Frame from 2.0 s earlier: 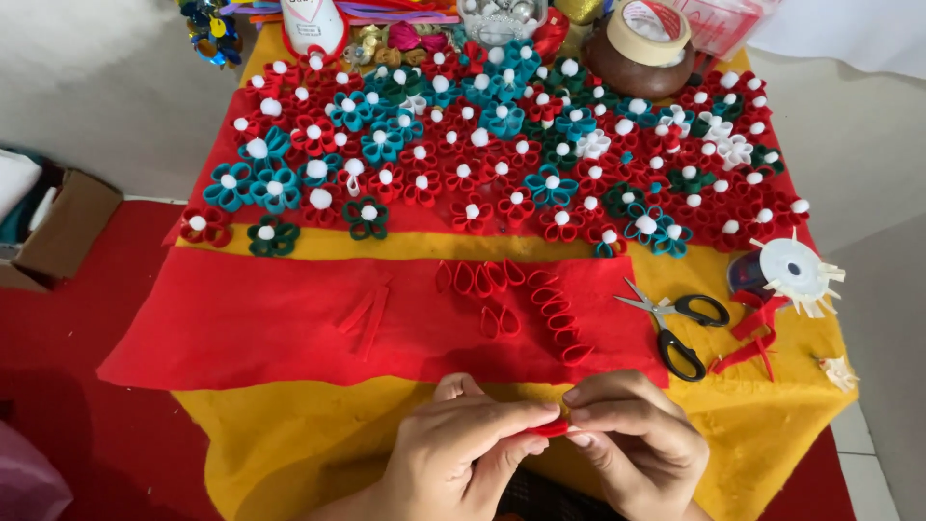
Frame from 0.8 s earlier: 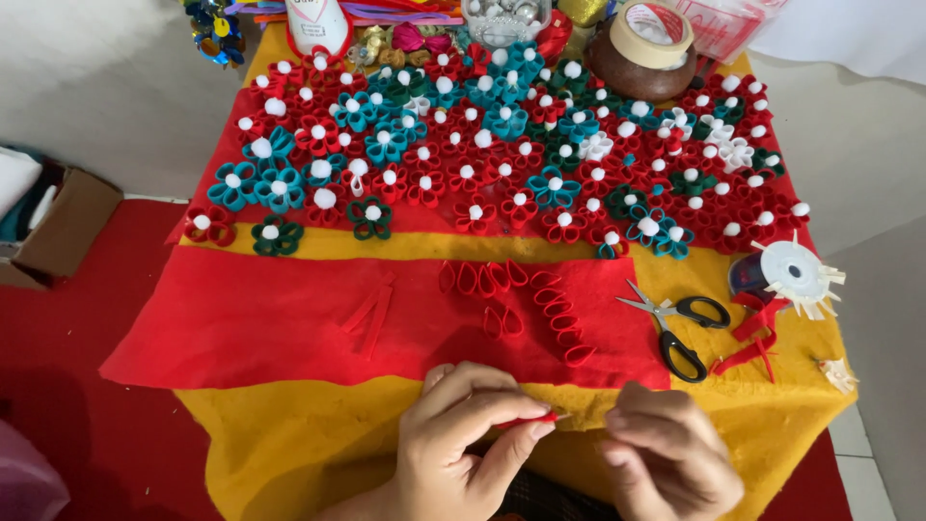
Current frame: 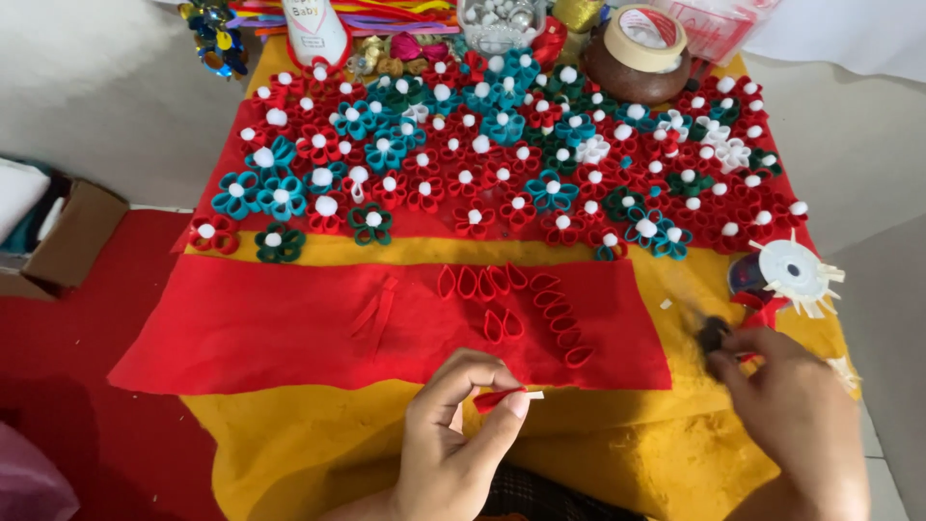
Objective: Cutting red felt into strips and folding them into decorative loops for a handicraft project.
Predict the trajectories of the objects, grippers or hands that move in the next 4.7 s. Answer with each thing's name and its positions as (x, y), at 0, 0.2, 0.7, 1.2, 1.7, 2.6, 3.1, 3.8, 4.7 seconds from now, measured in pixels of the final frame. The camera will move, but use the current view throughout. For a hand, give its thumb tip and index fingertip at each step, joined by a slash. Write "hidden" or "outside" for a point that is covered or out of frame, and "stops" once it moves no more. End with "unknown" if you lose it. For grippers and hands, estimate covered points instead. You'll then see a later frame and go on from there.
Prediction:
folded red felt strip: (498, 399) (503, 397) (495, 402) (500, 392) (508, 393) (523, 401) (529, 414) (537, 416) (549, 408)
black-handled scissors: (708, 327) (688, 320) (684, 329) (718, 417) (571, 446) (704, 353) (700, 333) stops
left hand: (521, 393)/(518, 396) (525, 391)/(522, 394) (522, 399)/(518, 396) (523, 389)/(521, 390) (531, 389)/(530, 386) (542, 400)/(542, 395) (553, 418)/(547, 409) (561, 421)/(555, 406) (547, 413)/(556, 401)
right hand: (720, 357)/(730, 345) (712, 353)/(714, 343) (667, 351)/(707, 365) (691, 469)/(711, 378) (569, 500)/(563, 478) (704, 384)/(720, 347) (712, 369)/(716, 336) (571, 439)/(573, 422) (564, 408)/(567, 402)

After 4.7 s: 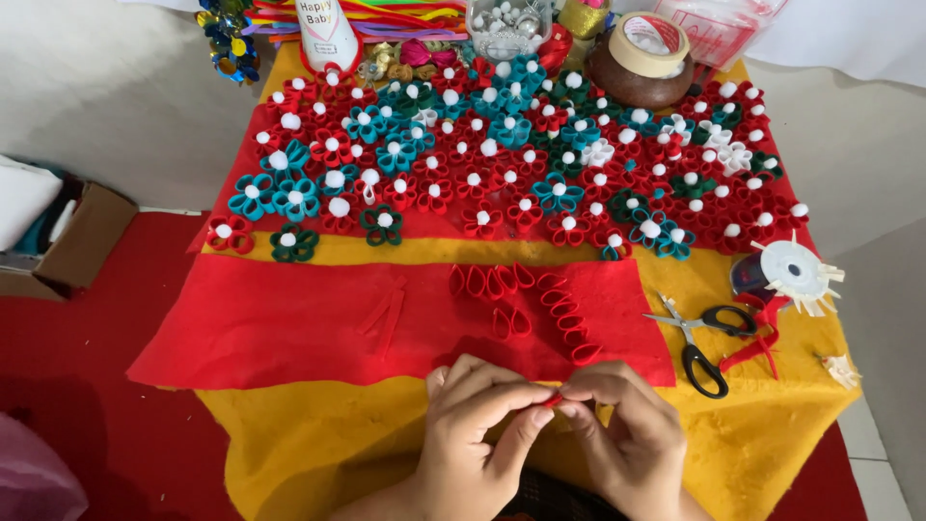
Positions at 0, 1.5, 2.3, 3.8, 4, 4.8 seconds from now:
folded red felt strip: (550, 402) (547, 434) (536, 434) (560, 451) (560, 452) (543, 438)
left hand: (548, 406)/(557, 396) (532, 429)/(540, 428) (540, 425)/(544, 425) (542, 443)/(548, 445) (535, 442)/(553, 444) (549, 429)/(549, 434)
right hand: (564, 402)/(567, 397) (552, 437)/(558, 431) (567, 444)/(590, 435) (571, 462)/(562, 439) (568, 463)/(561, 444) unknown

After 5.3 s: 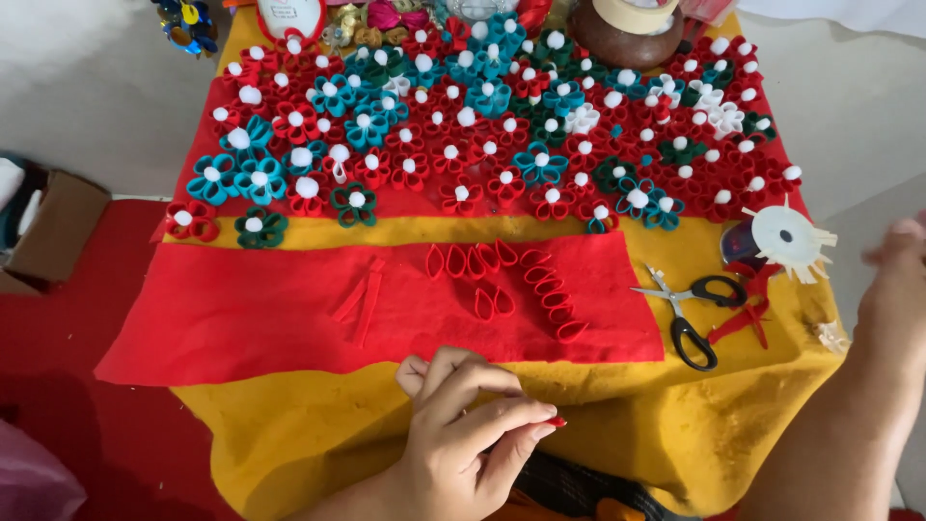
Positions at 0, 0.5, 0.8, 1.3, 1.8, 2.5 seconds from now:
folded red felt strip: (553, 423) (559, 422) (559, 419) (562, 419) (563, 430) (539, 396)
small piece of white tape: hidden hidden hidden (797, 171) (839, 148) (577, 398)
left hand: (548, 419)/(549, 414) (554, 419)/(557, 412) (554, 418)/(555, 409) (559, 416)/(559, 412) (567, 432)/(561, 425) (540, 400)/(547, 392)
right hand: (886, 230)/(890, 264) (768, 209)/(773, 188) (753, 205)/(754, 212) (780, 179)/(802, 159) (733, 263)/(839, 154) (707, 483)/(576, 399)

